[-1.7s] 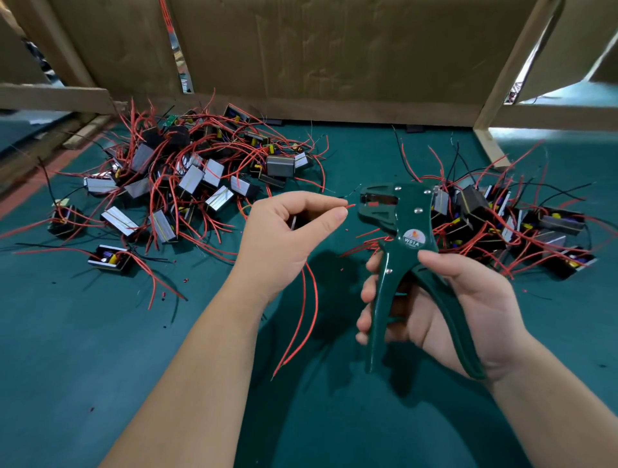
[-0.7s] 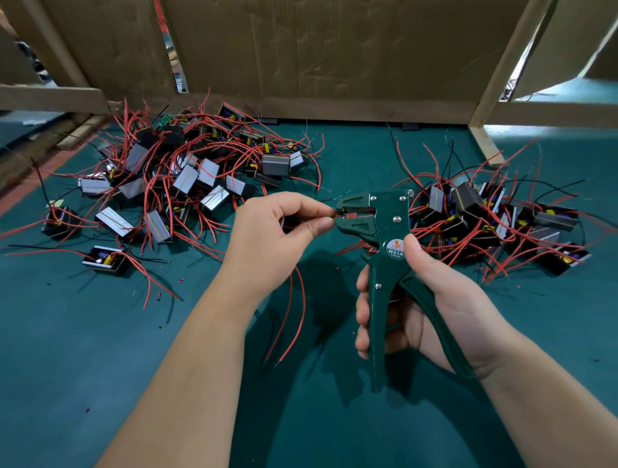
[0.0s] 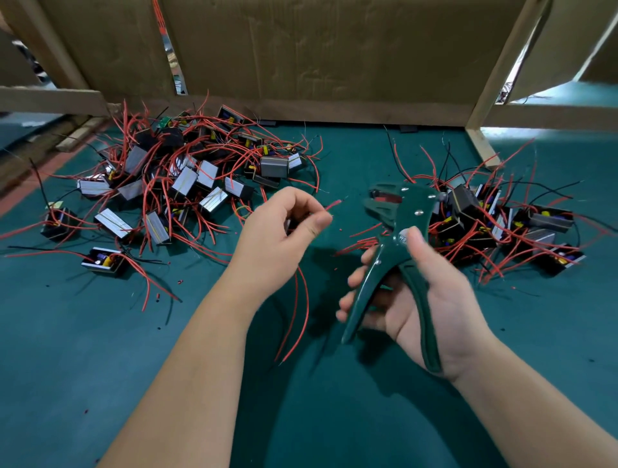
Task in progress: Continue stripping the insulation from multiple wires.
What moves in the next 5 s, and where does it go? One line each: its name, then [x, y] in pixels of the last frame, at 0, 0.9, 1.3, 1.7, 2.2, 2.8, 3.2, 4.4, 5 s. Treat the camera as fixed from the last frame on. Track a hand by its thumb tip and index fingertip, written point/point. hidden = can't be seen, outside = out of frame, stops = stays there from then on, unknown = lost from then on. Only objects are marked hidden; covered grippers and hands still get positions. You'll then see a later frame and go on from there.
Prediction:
green wire stripper: [404, 251] [459, 220] [435, 230] [420, 237] [424, 241] [423, 236] [426, 237] [414, 240] [413, 240]
black module with red wires: [291, 226] [402, 228] hidden hidden hidden hidden hidden hidden hidden
black module with red wires: hidden hidden hidden [337, 200] [361, 215] [320, 222] [316, 230] [307, 272] [303, 209]
small circuit board with red wires: hidden [264, 225] [282, 224] hidden hidden hidden hidden hidden hidden
yellow rubber band: hidden hidden hidden hidden [369, 261] [374, 245] [372, 236] hidden [248, 199]
left hand: [327, 212]/[325, 214] [268, 227]/[261, 208] [256, 179]/[266, 208] [317, 217]/[322, 209] [338, 199]/[358, 230] [322, 201]/[329, 193] [325, 207]/[324, 210] [352, 238]/[356, 245] [305, 195]/[308, 185]
right hand: [404, 230]/[359, 265] [466, 208]/[414, 200] [441, 222]/[386, 217] [463, 215]/[361, 223] [429, 230]/[348, 246] [435, 227]/[357, 235] [440, 226]/[359, 231] [440, 251]/[349, 232] [443, 249]/[351, 235]

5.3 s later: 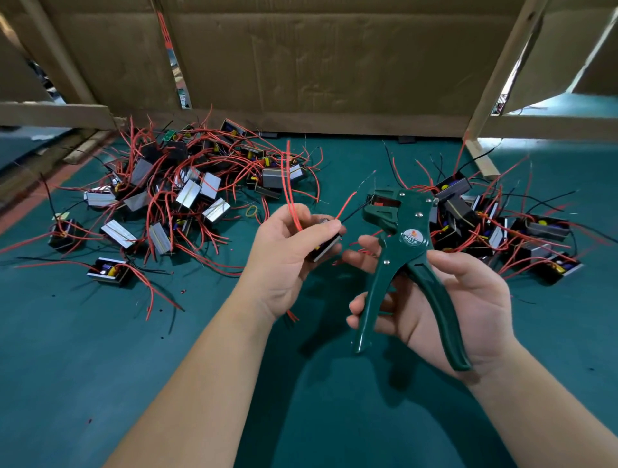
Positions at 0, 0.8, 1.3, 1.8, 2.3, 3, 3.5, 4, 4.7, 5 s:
green wire stripper: [407, 252] [401, 258] [395, 267] [394, 271] [395, 272] [404, 258] [392, 265] [385, 271] [389, 274] [390, 275]
black module with red wires: [323, 246] [319, 248] [294, 230] [291, 228] [291, 228] [312, 255] [290, 230] [294, 232] hidden hidden
left hand: [336, 225]/[317, 217] [329, 216]/[335, 216] [332, 214]/[337, 216] [332, 217]/[335, 213] [330, 219]/[336, 220] [334, 209]/[337, 226] [321, 214]/[330, 210] [329, 220]/[335, 219] [323, 220]/[328, 217] [328, 222]/[336, 211]
right hand: [429, 264]/[348, 244] [416, 271]/[338, 248] [403, 289]/[333, 269] [394, 258]/[352, 291] [399, 260]/[353, 294] [413, 233]/[361, 271] [403, 273]/[349, 277] [394, 283]/[339, 283] [386, 273]/[349, 296] [384, 270]/[353, 296]

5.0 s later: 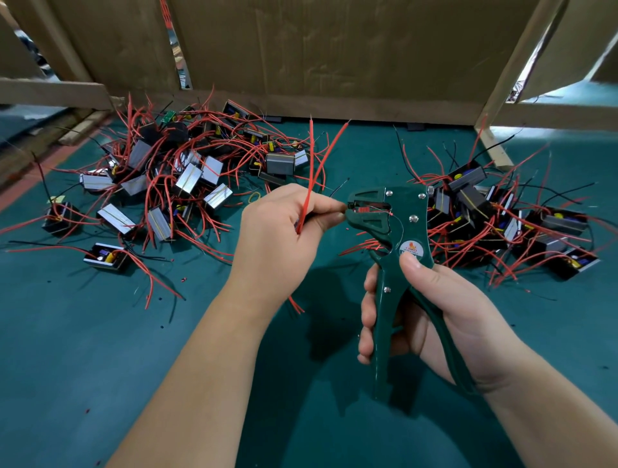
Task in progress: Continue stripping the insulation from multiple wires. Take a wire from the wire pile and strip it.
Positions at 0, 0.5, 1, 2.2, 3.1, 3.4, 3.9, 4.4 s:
green wire stripper: [406, 266] [404, 269] [411, 251] [489, 214] [465, 228] [460, 230] [425, 247] [407, 256]
black module with red wires: [188, 178] [188, 178] [188, 178] [188, 178] [413, 210] [414, 200] [358, 232] [342, 241]
left hand: [337, 210]/[347, 198] [332, 210]/[338, 200] [314, 177]/[355, 173] [231, 213]/[214, 180] [349, 224]/[388, 214] [365, 231]/[380, 281] [340, 194]/[353, 192] [324, 183]/[333, 172]
right hand: [401, 262]/[363, 288] [389, 263]/[365, 294] [435, 230]/[354, 245] [466, 225]/[429, 202] [501, 223]/[391, 198] [477, 231]/[381, 203] [435, 250]/[350, 231] [422, 274]/[336, 249]

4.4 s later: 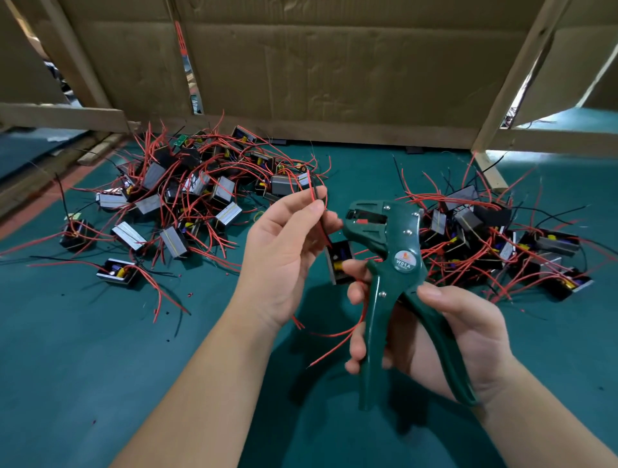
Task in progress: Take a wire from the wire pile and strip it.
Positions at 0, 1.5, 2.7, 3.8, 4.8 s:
green wire stripper: [400, 276] [400, 280] [400, 284] [419, 270] [402, 285]
left hand: [324, 206]/[333, 197] [329, 222]/[336, 224] [337, 227]/[339, 229] [338, 223]/[342, 248] [333, 215]/[341, 228]
right hand: [413, 293]/[335, 268] [400, 298]/[345, 284] [394, 284]/[363, 302] [412, 262]/[382, 282] [390, 301]/[359, 306]

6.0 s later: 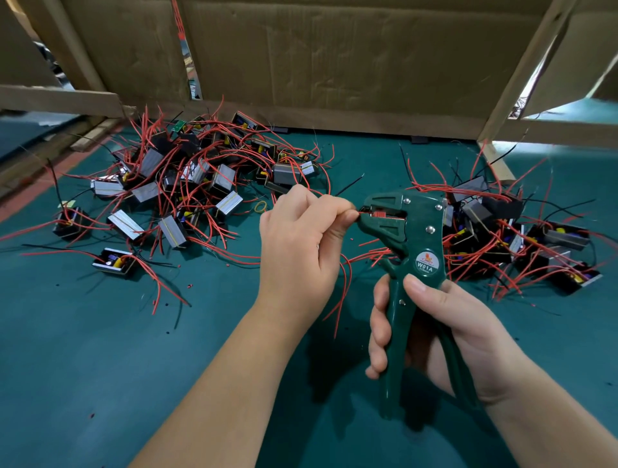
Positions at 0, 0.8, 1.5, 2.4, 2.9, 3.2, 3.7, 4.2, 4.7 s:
green wire stripper: [419, 277] [421, 261] [463, 240] [411, 248] [443, 254] [420, 260] [399, 269] [467, 264] [451, 256]
black module with red wires: hidden [329, 267] [397, 222] hidden hidden hidden hidden hidden hidden
black module with red wires: [172, 232] [172, 232] [172, 232] [172, 232] [172, 232] [172, 232] [170, 227] [274, 193] [325, 232]
small circuit board with red wires: hidden hidden [289, 230] [289, 230] [286, 237] [278, 208] [285, 224] [285, 224] hidden
pile of black wired modules: [504, 235] [504, 235] [504, 235] [504, 235] [524, 235] [519, 239] stops
left hand: [342, 203]/[348, 214] [321, 207]/[344, 225] [333, 231]/[339, 200] [325, 260]/[355, 251] [287, 235]/[290, 216] [292, 238]/[281, 207] [216, 234]/[187, 205] [253, 182]/[253, 153] [316, 208]/[323, 189]
right hand: [403, 286]/[372, 305] [422, 259]/[372, 274] [429, 260]/[412, 220] [409, 248]/[378, 254] [427, 246]/[425, 246] [398, 277]/[397, 229] [390, 296]/[351, 277] [435, 261]/[425, 258] [428, 261]/[405, 253]

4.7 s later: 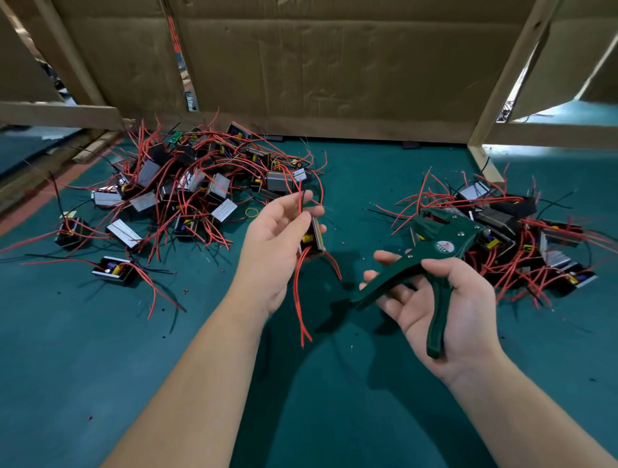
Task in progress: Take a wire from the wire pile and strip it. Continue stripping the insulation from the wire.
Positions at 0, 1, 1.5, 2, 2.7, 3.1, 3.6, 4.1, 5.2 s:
green wire stripper: [436, 257] [396, 265] [389, 270] [390, 274] [407, 263] [413, 257] [386, 273] [388, 276] [419, 254]
black module with red wires: [311, 236] [315, 253] [292, 231] [292, 233] [300, 238] [302, 243] [295, 235] [290, 233] [310, 257]
left hand: [306, 214]/[312, 194] [339, 220]/[346, 219] [335, 214]/[337, 211] [334, 214]/[338, 213] [337, 214]/[332, 215] [332, 215]/[332, 229] [335, 216]/[333, 229] [331, 216]/[336, 219] [310, 200]/[327, 215]
right hand: [414, 262]/[392, 255] [403, 325]/[348, 260] [387, 312]/[343, 276] [377, 284]/[348, 288] [387, 254]/[374, 291] [411, 259]/[373, 268] [385, 293]/[346, 290] [387, 295]/[346, 290] [421, 242]/[376, 262]

